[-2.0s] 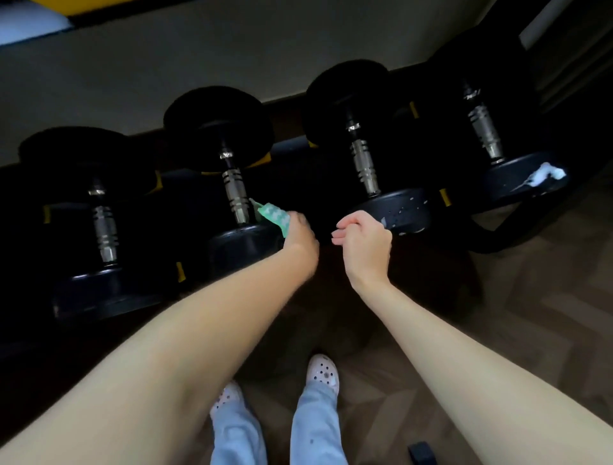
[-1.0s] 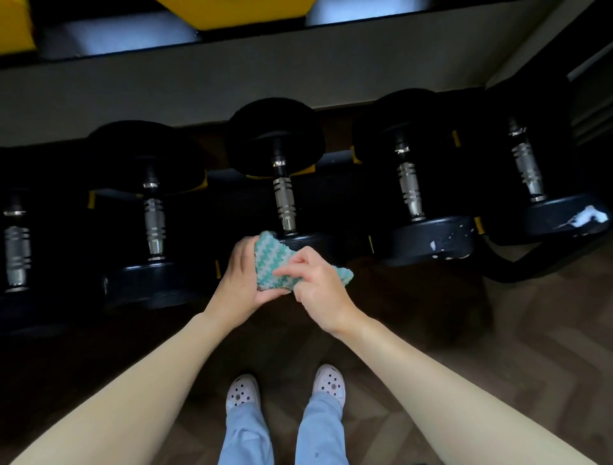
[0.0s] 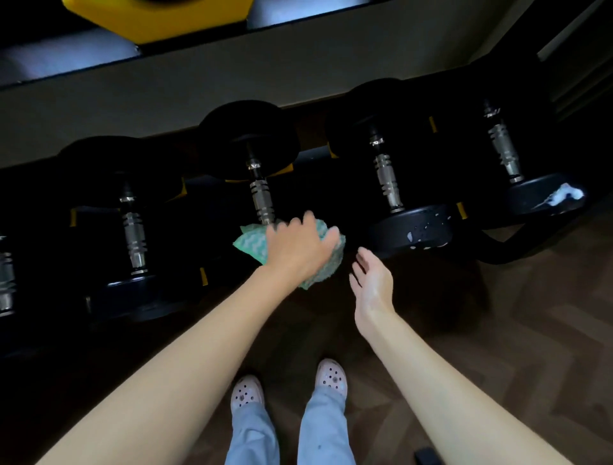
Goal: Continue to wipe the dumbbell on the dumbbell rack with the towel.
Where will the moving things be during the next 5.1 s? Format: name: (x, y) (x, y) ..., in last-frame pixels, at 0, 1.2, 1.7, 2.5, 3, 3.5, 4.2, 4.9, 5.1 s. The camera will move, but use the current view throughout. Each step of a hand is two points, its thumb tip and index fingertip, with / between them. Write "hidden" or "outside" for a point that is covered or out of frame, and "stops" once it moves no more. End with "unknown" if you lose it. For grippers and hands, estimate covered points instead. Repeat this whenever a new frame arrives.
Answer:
green and white zigzag towel: (287, 249) (274, 241) (295, 251) (240, 264) (250, 181) (264, 199) (264, 223) (256, 265) (264, 294)
left hand: (329, 229)/(305, 216) (277, 250)/(253, 233) (317, 230)/(314, 219) (215, 243)/(203, 265) unknown
right hand: (357, 254)/(352, 249) (304, 232)/(311, 212) (329, 255)/(321, 254) (269, 231)/(282, 230) (278, 160)/(276, 155) (262, 172)/(269, 183) (271, 223)/(280, 219) (277, 287)/(278, 309) (296, 277)/(299, 305)

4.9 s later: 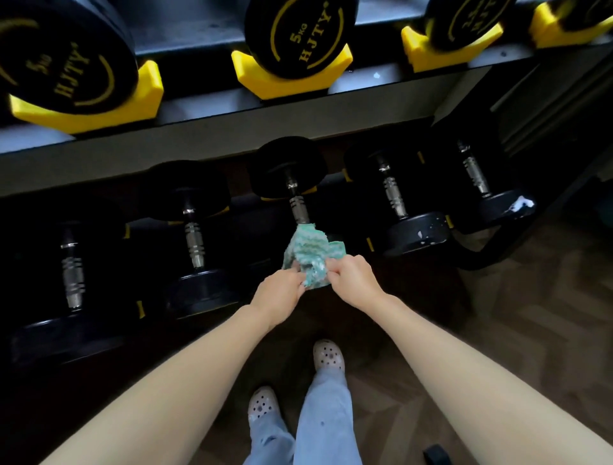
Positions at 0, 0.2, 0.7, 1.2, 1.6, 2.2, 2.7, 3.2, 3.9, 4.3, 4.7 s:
green and white zigzag towel: (312, 254) (327, 270) (416, 263) (432, 228) (423, 228) (429, 227) (426, 229) (428, 228) (431, 233) (428, 234) (448, 259)
left hand: (305, 279)/(301, 289) (325, 261)/(307, 275) (397, 240)/(388, 234) (412, 222)/(392, 214) (449, 230)/(434, 210) (455, 228)/(442, 201) (426, 245)/(402, 216) (426, 255)/(422, 209) (444, 255)/(437, 246) (424, 257)/(423, 253) (449, 237)/(435, 252)
right hand: (329, 270)/(332, 286) (347, 259)/(355, 276) (452, 244)/(456, 241) (455, 211)/(459, 216) (484, 219)/(468, 216) (469, 224)/(458, 220) (445, 234)/(433, 220) (468, 233)/(459, 226) (488, 236)/(466, 237) (499, 240)/(473, 244) (470, 276)/(447, 252)

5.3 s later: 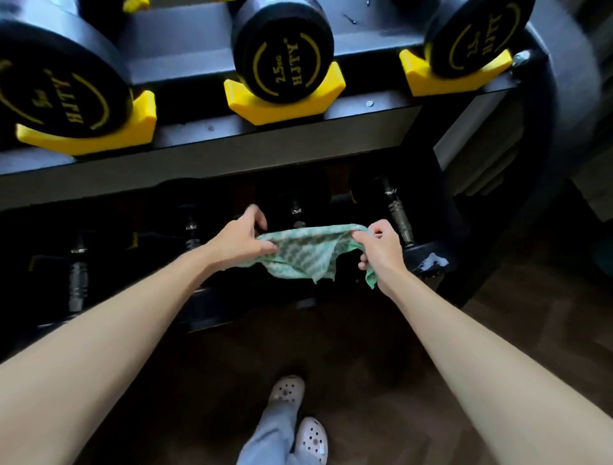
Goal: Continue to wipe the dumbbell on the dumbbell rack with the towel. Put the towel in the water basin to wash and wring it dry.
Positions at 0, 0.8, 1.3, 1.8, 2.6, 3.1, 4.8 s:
green and white zigzag towel: (311, 251) (300, 225) (309, 263) (320, 275) hidden hidden outside
left hand: (277, 246)/(266, 229) (295, 210)/(301, 220) (306, 262)/(300, 270) (306, 270)/(303, 281) unknown
right hand: (354, 233)/(367, 236) (308, 214)/(306, 221) (318, 256)/(321, 256) (332, 265)/(337, 275) unknown

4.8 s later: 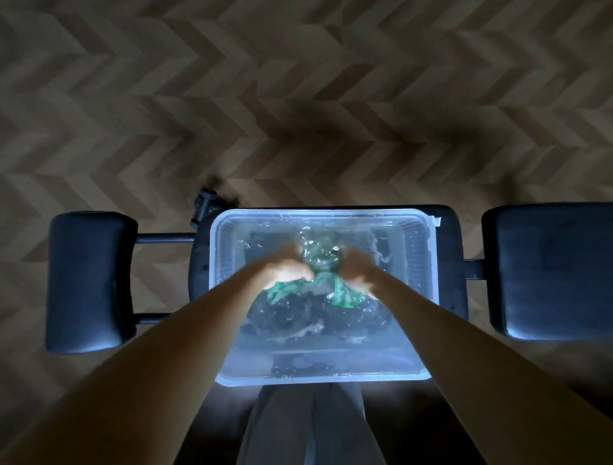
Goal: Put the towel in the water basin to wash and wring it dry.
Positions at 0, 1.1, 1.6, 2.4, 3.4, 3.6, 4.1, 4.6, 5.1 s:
green and white zigzag towel: (321, 278) (316, 290) (326, 305) (324, 291) (318, 299) (338, 295) (333, 290) (321, 286) (329, 283)
left hand: (310, 273)/(304, 261) (292, 282)/(296, 274) (317, 293)/(308, 292) (313, 246)/(318, 252) (302, 255)/(314, 257) (326, 268)/(336, 264) (321, 256)/(323, 270) (297, 284)/(294, 267) (307, 264)/(314, 266)
right hand: (339, 263)/(335, 272) (346, 283)/(327, 270) (347, 283)/(350, 284) (319, 255)/(322, 273) (314, 257)/(313, 270) (335, 262)/(329, 267) (333, 263)/(334, 265) (346, 284)/(340, 272) (342, 273)/(344, 279)

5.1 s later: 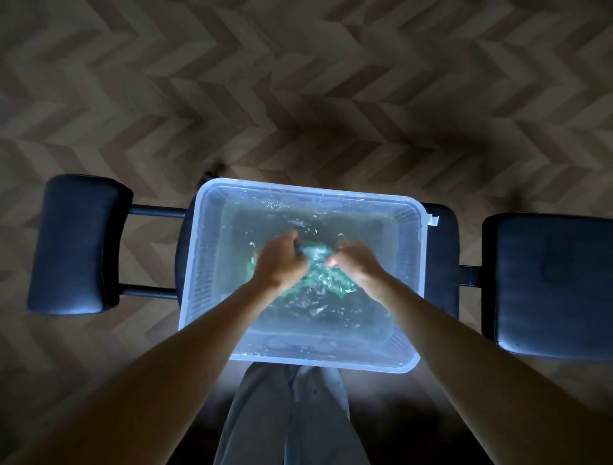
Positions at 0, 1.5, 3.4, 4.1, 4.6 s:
green and white zigzag towel: (314, 268) (331, 256) (322, 259) (77, 133) hidden
left hand: (295, 247)/(301, 249) (329, 238)/(351, 245) (318, 291)/(321, 282) unknown
right hand: (329, 260)/(331, 266) (304, 294)/(297, 264) (325, 254)/(323, 241) (66, 257)/(82, 43) unknown

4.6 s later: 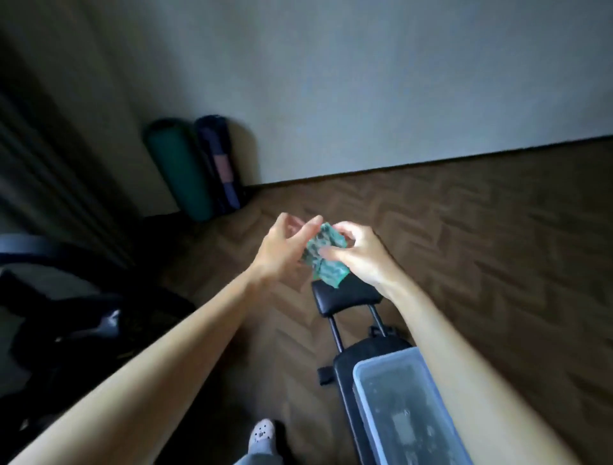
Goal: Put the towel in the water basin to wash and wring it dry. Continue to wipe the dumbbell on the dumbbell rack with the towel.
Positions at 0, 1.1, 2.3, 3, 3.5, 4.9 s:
green and white zigzag towel: (327, 253) outside (93, 401) (100, 404) (85, 401) (56, 419)
left hand: (322, 215)/(307, 230) outside (71, 424)/(67, 432) (113, 365)/(102, 369) (95, 386)/(76, 394) (39, 420)/(51, 424)
right hand: (321, 256)/(321, 241) outside (91, 376)/(85, 387) (97, 350)/(102, 371) (80, 375)/(76, 387) (40, 421)/(56, 419)

